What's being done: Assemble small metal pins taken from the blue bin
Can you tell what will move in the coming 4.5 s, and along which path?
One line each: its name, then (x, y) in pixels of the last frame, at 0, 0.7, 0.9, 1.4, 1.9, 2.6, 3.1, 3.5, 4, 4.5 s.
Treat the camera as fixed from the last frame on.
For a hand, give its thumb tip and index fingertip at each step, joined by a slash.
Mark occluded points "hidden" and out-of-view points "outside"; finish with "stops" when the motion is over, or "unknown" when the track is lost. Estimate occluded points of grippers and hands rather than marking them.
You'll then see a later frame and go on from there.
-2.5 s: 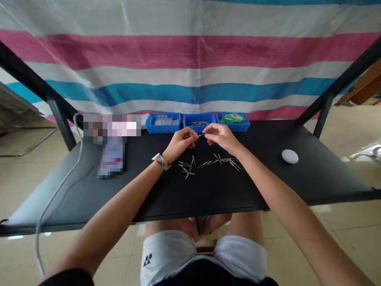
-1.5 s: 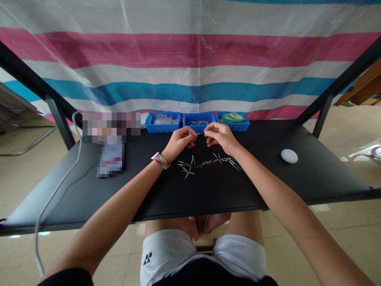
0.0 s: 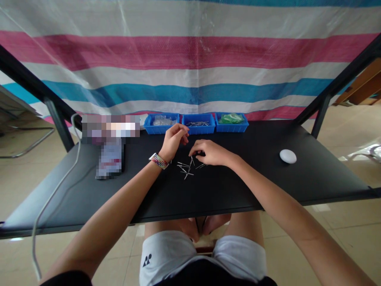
small metal pin: (193, 160) (198, 146) (199, 135) (199, 135) (197, 134) hidden hidden hidden hidden hidden
small metal pin: hidden hidden hidden hidden hidden hidden hidden hidden (207, 138) (199, 134)
left hand: (188, 131)/(188, 131) (193, 135)/(193, 137) (194, 131)/(194, 139) (198, 134)/(194, 139) (196, 135)/(192, 138) (187, 130)/(186, 132) (186, 130)/(185, 133) (187, 131)/(186, 133) (196, 136)/(195, 140) (197, 133)/(195, 141)
right hand: (198, 155)/(190, 158) (204, 147)/(201, 147) (203, 138)/(204, 138) (203, 138)/(205, 139) (199, 135)/(201, 134) (206, 127)/(207, 126) (210, 147)/(210, 146) (212, 157)/(209, 153) (209, 130)/(211, 129) (201, 132)/(206, 131)

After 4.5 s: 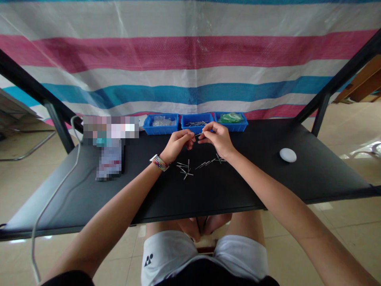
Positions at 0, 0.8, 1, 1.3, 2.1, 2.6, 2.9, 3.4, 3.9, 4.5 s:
small metal pin: (189, 164) (189, 164) (189, 164) (189, 164) (189, 164) (189, 164) (189, 164) (189, 164) (192, 160) (197, 136)
left hand: (196, 133)/(194, 142) (196, 133)/(193, 139) (196, 134)/(193, 138) (197, 136)/(193, 138) (196, 133)/(193, 140) (198, 134)/(193, 137) (196, 133)/(192, 135) (190, 130)/(187, 132) (189, 130)/(186, 132) (197, 135)/(193, 141)
right hand: (200, 132)/(205, 131) (199, 135)/(202, 133) (199, 136)/(202, 133) (198, 132)/(201, 134) (199, 136)/(202, 135) (200, 134)/(202, 132) (202, 132)/(205, 131) (204, 137)/(200, 137) (197, 155)/(193, 158) (199, 138)/(200, 135)

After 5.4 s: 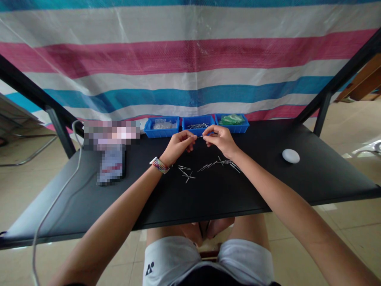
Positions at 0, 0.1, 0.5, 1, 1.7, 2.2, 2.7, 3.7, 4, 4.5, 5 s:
small metal pin: (190, 177) (190, 177) (190, 177) (190, 177) (191, 171) (198, 143) (200, 138) (198, 140) (197, 140) hidden hidden
left hand: (200, 137)/(194, 142) (200, 138)/(194, 140) (199, 139)/(194, 135) (188, 133)/(186, 132) (189, 133)/(188, 134) (198, 137)/(192, 146) (200, 139)/(195, 140) (195, 139)/(192, 140) (196, 139)/(192, 139) (190, 136)/(189, 135) (186, 132)/(186, 132)
right hand: (202, 138)/(204, 135) (201, 137)/(204, 134) (203, 135)/(205, 134) (209, 131)/(207, 129) (197, 171)/(199, 171) (201, 147)/(205, 145) (202, 136)/(204, 137) (201, 139)/(202, 137) (200, 142)/(202, 140) (207, 129)/(204, 126) (185, 165)/(179, 165)

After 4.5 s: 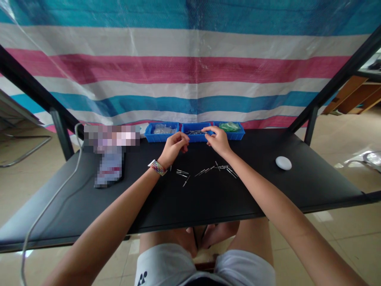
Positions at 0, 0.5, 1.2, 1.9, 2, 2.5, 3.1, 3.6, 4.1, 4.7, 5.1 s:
small metal pin: (183, 172) hidden hidden (196, 144) (196, 145) (198, 143) (199, 142) (199, 146) (197, 143) hidden hidden
left hand: (189, 141)/(188, 140) (186, 137)/(186, 137) (187, 138)/(188, 139) (196, 142)/(192, 150) (196, 142)/(192, 149) (197, 144)/(193, 146) (197, 142)/(193, 148) (196, 144)/(194, 144) (197, 143)/(192, 144) (187, 137)/(186, 138) (187, 137)/(186, 138)
right hand: (206, 135)/(202, 132) (183, 169)/(177, 169) (194, 165)/(192, 167) (199, 146)/(199, 146) (199, 146)/(200, 146) (201, 141)/(201, 141) (203, 143)/(204, 142) (201, 144)/(202, 143) (201, 143)/(202, 142) (191, 161)/(183, 163) (178, 179)/(177, 180)

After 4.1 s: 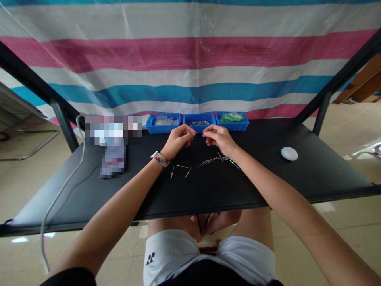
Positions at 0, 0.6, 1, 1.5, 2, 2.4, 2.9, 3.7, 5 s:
small metal pin: (172, 172) (172, 172) (180, 171) (194, 139) (198, 133) (199, 132) (198, 133) (197, 132) hidden
left hand: (198, 134)/(194, 135) (188, 128)/(187, 129) (188, 128)/(188, 129) (192, 130)/(193, 134) (195, 132)/(193, 135) (196, 136)/(193, 136) (197, 134)/(192, 137) (196, 134)/(193, 133) (179, 122)/(179, 123)
right hand: (202, 134)/(204, 133) (193, 152)/(185, 154) (180, 170)/(179, 171) (195, 140)/(197, 140) (201, 132)/(202, 132) (202, 130)/(204, 131) (202, 132)/(204, 131) (205, 131)/(204, 130) (186, 156)/(178, 159)

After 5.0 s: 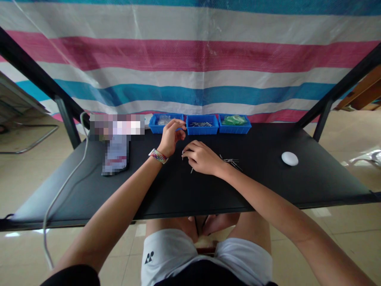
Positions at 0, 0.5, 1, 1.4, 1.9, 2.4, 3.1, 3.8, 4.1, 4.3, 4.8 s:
small metal pin: (182, 157) (188, 155) (201, 134) (201, 134) (201, 132) (202, 135) (206, 137) hidden hidden hidden hidden
left hand: (183, 123)/(183, 124) (186, 126)/(186, 127) (199, 135)/(195, 139) (199, 130)/(196, 137) (201, 134)/(197, 133) (201, 136)/(196, 135) (199, 135)/(194, 134) stops
right hand: (188, 157)/(181, 159) (194, 151)/(191, 154) (203, 134)/(205, 133) (203, 133)/(205, 133) (204, 132)/(206, 131) (204, 133)/(206, 133) (210, 136)/(205, 135) (208, 139)/(206, 140) (213, 124)/(209, 120) (214, 129)/(210, 129) (195, 159)/(189, 163)

